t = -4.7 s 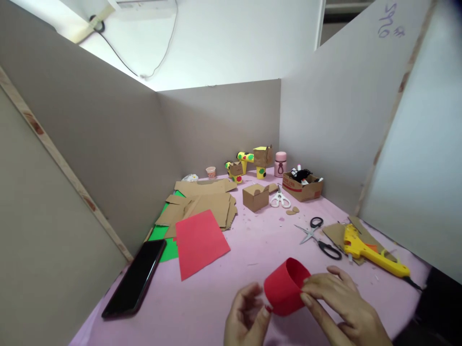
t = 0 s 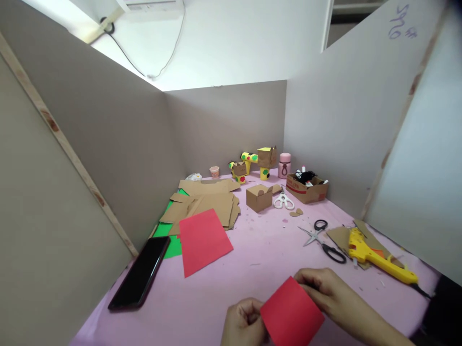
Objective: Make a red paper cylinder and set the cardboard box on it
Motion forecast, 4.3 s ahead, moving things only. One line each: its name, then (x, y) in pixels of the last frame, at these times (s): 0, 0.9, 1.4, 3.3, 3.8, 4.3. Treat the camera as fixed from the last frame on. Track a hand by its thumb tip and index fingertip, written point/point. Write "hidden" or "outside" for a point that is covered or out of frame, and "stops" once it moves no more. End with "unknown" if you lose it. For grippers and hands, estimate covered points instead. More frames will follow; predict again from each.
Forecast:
red paper cylinder: (292, 313) (258, 217) (253, 216) hidden (263, 221) (261, 220)
small closed cardboard box with ears: (259, 198) (259, 198) (259, 198) (258, 201) (255, 204) (250, 203)
left hand: (273, 321)/(270, 323) (264, 230)/(258, 203) (258, 226)/(256, 210) unknown

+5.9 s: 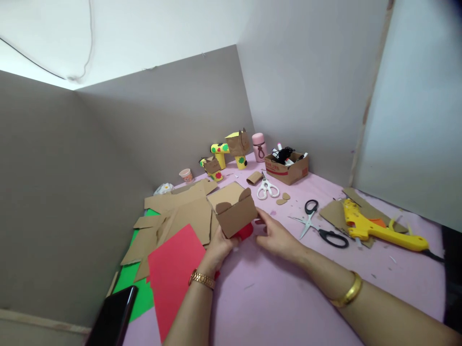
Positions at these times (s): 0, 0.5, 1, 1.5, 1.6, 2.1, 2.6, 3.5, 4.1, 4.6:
red paper cylinder: (245, 232) (244, 233) (235, 232) (230, 235) (230, 235) (241, 235) (244, 232) stops
left hand: (243, 239)/(238, 216) (243, 229)/(239, 211) (245, 241)/(236, 217) (243, 238)/(236, 217) (243, 238)/(236, 217) (246, 237)/(235, 214) (243, 238)/(235, 214) (239, 240)/(234, 214) (245, 234)/(233, 211) (246, 237)/(233, 211)
right hand: (254, 237)/(250, 205) (222, 235)/(259, 190) (233, 224)/(271, 181) (230, 234)/(262, 188) (229, 234)/(264, 188) (267, 197)/(272, 184) (259, 201)/(250, 193) (260, 201)/(251, 201) (256, 204)/(248, 205) (260, 200)/(252, 210)

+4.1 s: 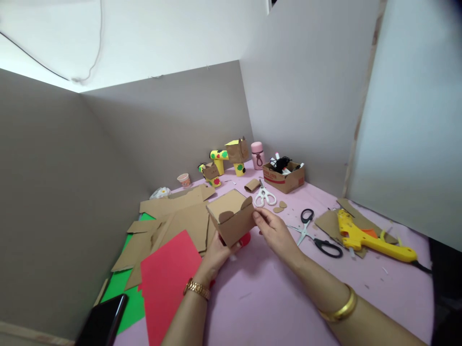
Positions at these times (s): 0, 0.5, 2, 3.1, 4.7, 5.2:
red paper cylinder: (244, 239) (244, 239) (241, 244) (236, 236) (235, 241) (233, 243)
small closed cardboard box with ears: (232, 216) (233, 217) (234, 219) (251, 207) (239, 217) (235, 219)
left hand: (242, 241)/(231, 218) (243, 245)/(231, 218) (239, 248)/(235, 223) (242, 251)/(235, 225) (245, 246)/(237, 231) (245, 245)/(235, 228)
right hand: (254, 211)/(247, 212) (258, 208)/(250, 217) (258, 213)/(262, 200) (244, 219)/(282, 185) (233, 237)/(262, 193) (236, 231)/(267, 192)

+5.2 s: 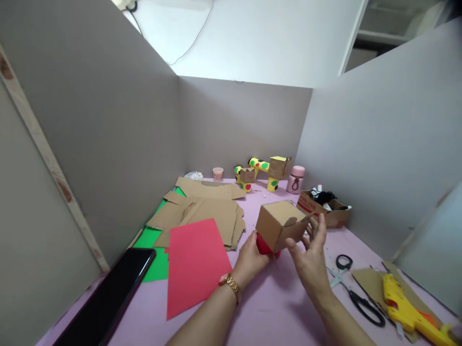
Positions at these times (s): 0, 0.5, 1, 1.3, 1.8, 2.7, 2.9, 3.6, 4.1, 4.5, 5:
red paper cylinder: (266, 247) (269, 245) (273, 245) (271, 245) (275, 246) (270, 246) (270, 246) (270, 238) (269, 238) (273, 243) (285, 268)
small closed cardboard box with ears: (282, 225) (279, 221) (278, 218) (283, 218) (281, 220) (275, 218) (275, 218) (295, 224) stops
left hand: (278, 255)/(270, 234) (276, 252)/(268, 229) (278, 251)/(272, 228) (279, 250)/(270, 228) (278, 251)/(274, 231) (275, 252)/(273, 231) (274, 253)/(275, 233) (275, 255)/(266, 224) (271, 254)/(265, 226) (277, 257)/(271, 232) (287, 284)/(283, 252)
right hand: (287, 236)/(323, 215) (310, 227)/(285, 222) (297, 226)/(289, 222) (307, 225)/(303, 216) (300, 227)/(296, 217) (288, 233)/(309, 210) (281, 234)/(303, 204) (298, 224)/(321, 212) (282, 239)/(281, 228) (282, 234)/(275, 230) (296, 259)/(288, 252)

